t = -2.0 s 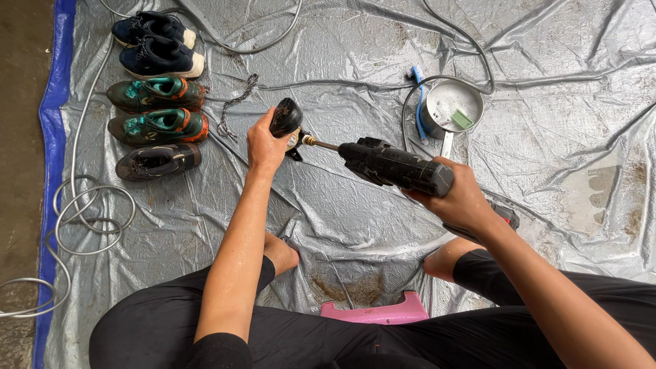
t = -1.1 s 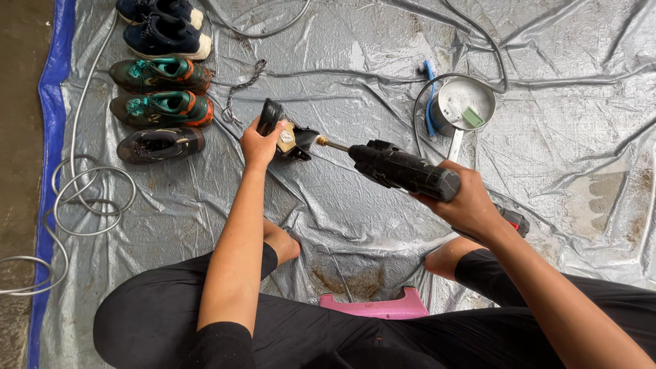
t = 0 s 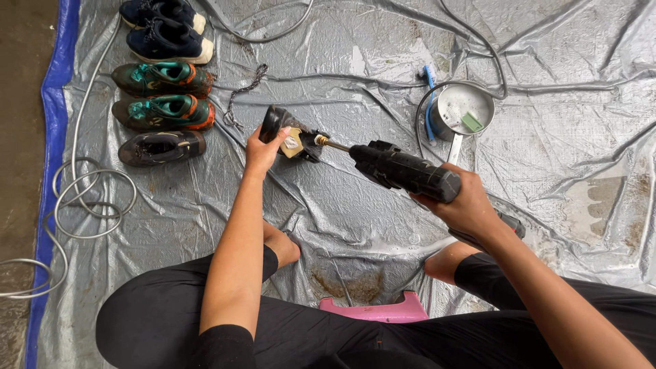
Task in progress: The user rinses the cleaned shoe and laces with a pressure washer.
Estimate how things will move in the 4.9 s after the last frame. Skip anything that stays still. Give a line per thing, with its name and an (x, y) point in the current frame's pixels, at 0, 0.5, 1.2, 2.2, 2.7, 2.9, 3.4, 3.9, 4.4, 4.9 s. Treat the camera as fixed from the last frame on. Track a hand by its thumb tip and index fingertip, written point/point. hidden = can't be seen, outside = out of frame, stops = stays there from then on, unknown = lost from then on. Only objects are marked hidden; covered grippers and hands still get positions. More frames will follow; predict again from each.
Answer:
dark brown hiking shoe: (289, 134) (290, 141) (287, 141) (281, 141) (278, 140) stops
black cordless pressure washer gun: (408, 172) (400, 176) (401, 181) (404, 182) (400, 182) (399, 178) (395, 169) (400, 168) stops
left hand: (293, 133)/(280, 127) (295, 145)/(278, 127) (287, 148)/(271, 133) (280, 142)/(266, 135) (279, 141)/(263, 135) (278, 140)/(262, 134) (276, 141)/(260, 135) stops

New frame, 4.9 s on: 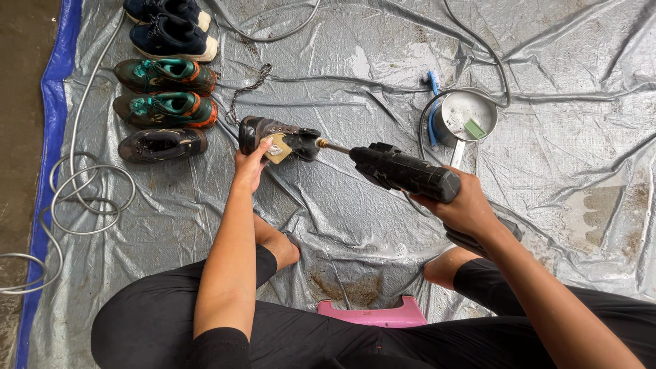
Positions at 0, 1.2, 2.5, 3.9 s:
black cordless pressure washer gun: (408, 173) (406, 178) (401, 181) (404, 187)
left hand: (278, 139)/(262, 136) (279, 139)/(263, 134) (274, 136)/(259, 135) (239, 111)/(267, 110)
right hand: (418, 205)/(430, 193) (423, 213)/(428, 201) (422, 215)/(427, 200) (424, 226)/(427, 211)

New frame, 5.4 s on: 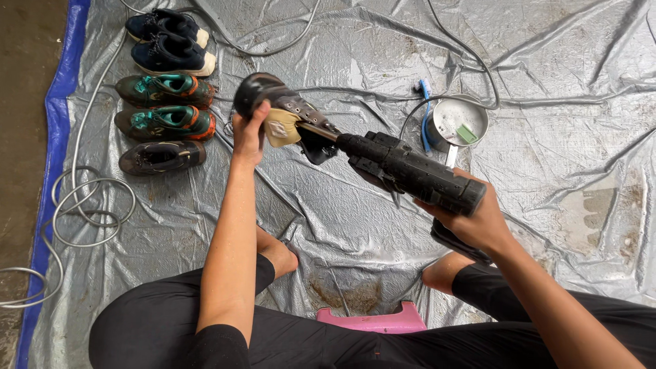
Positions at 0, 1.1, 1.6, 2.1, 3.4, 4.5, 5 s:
dark brown hiking shoe: (285, 115) (300, 149) (294, 147) (299, 154) (300, 156) (301, 156) (312, 152)
black cordless pressure washer gun: (412, 173) (438, 181) (449, 204) (446, 214) (446, 206) (431, 197) (445, 196)
left hand: (273, 104)/(271, 100) (299, 131)/(275, 120) (281, 129)/(266, 131) (285, 141)/(262, 124) (275, 151)/(290, 127) (290, 140)/(277, 132) (303, 137)/(290, 133)
right hand: (421, 210)/(433, 199) (451, 220)/(468, 203) (477, 237)/(502, 243) (469, 252)/(480, 245) (461, 242)/(474, 234) (449, 235)/(457, 221) (458, 233)/(486, 234)

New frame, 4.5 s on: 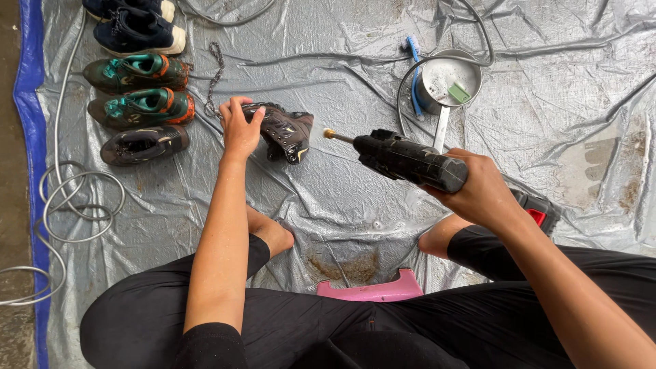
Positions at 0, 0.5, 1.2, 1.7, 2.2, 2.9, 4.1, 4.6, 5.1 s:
dark brown hiking shoe: (279, 129) (289, 124) (296, 97) (289, 87) (278, 96) (284, 116) (288, 113) (296, 112) (306, 114)
black cordless pressure washer gun: (413, 162) (425, 160) (423, 162) (420, 157) (412, 148) (417, 165) (422, 165) (440, 140) (568, 102)
left hand: (265, 113)/(250, 106) (277, 109)/(263, 105) (278, 98)/(266, 98) (292, 100)/(258, 98) (261, 99)/(241, 116) (267, 98)/(246, 122) (276, 114)/(256, 123) (284, 121)/(254, 113) (298, 132)/(267, 109)
right hand: (433, 200)/(441, 185) (440, 197)/(469, 196) (441, 200)/(452, 191) (438, 199)/(445, 184) (428, 187)/(436, 173) (436, 205)/(445, 191) (443, 205)/(450, 189) (448, 179)/(477, 162) (565, 96)/(569, 110)

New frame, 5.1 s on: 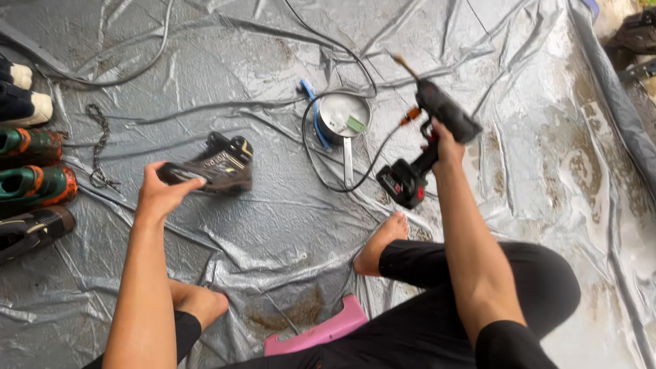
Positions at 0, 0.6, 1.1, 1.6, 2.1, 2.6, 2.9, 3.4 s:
dark brown hiking shoe: (213, 168) (223, 164) (221, 194) (221, 166) (198, 152) (199, 162) (180, 184) (184, 186)
black cordless pressure washer gun: (436, 123) (414, 149) (404, 164) stops
left hand: (207, 189)/(167, 170) (218, 185)/(181, 164) (208, 157)/(177, 156) (84, 168)/(164, 160) (129, 164)/(152, 129) (95, 162)/(115, 123) (77, 171)/(129, 142) (81, 178)/(156, 160)
right hand: (432, 119)/(439, 128) (412, 144)/(403, 156) (309, 161)/(309, 164) (241, 183)/(238, 191) (225, 169)/(204, 188) (225, 172)/(209, 196) (181, 189)/(174, 158) (180, 166)/(167, 137)

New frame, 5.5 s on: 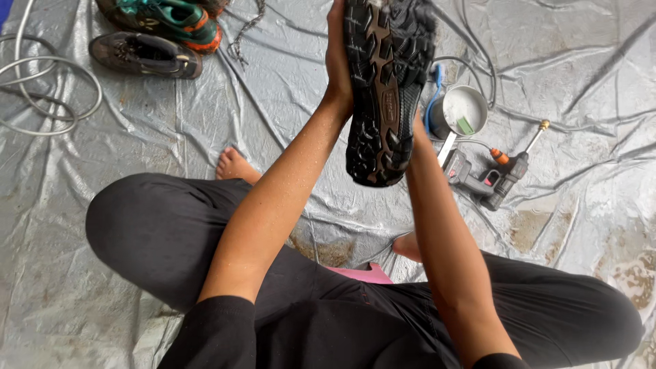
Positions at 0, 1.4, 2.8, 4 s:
dark brown hiking shoe: (386, 87) (397, 83) (403, 52) (439, 24)
left hand: outside (371, 23)/(377, 42) (442, 79)/(398, 72) (428, 11)/(413, 34)
right hand: (380, 96)/(378, 80) (396, 73)/(384, 66) (421, 75)/(399, 90) (421, 125)/(443, 75)

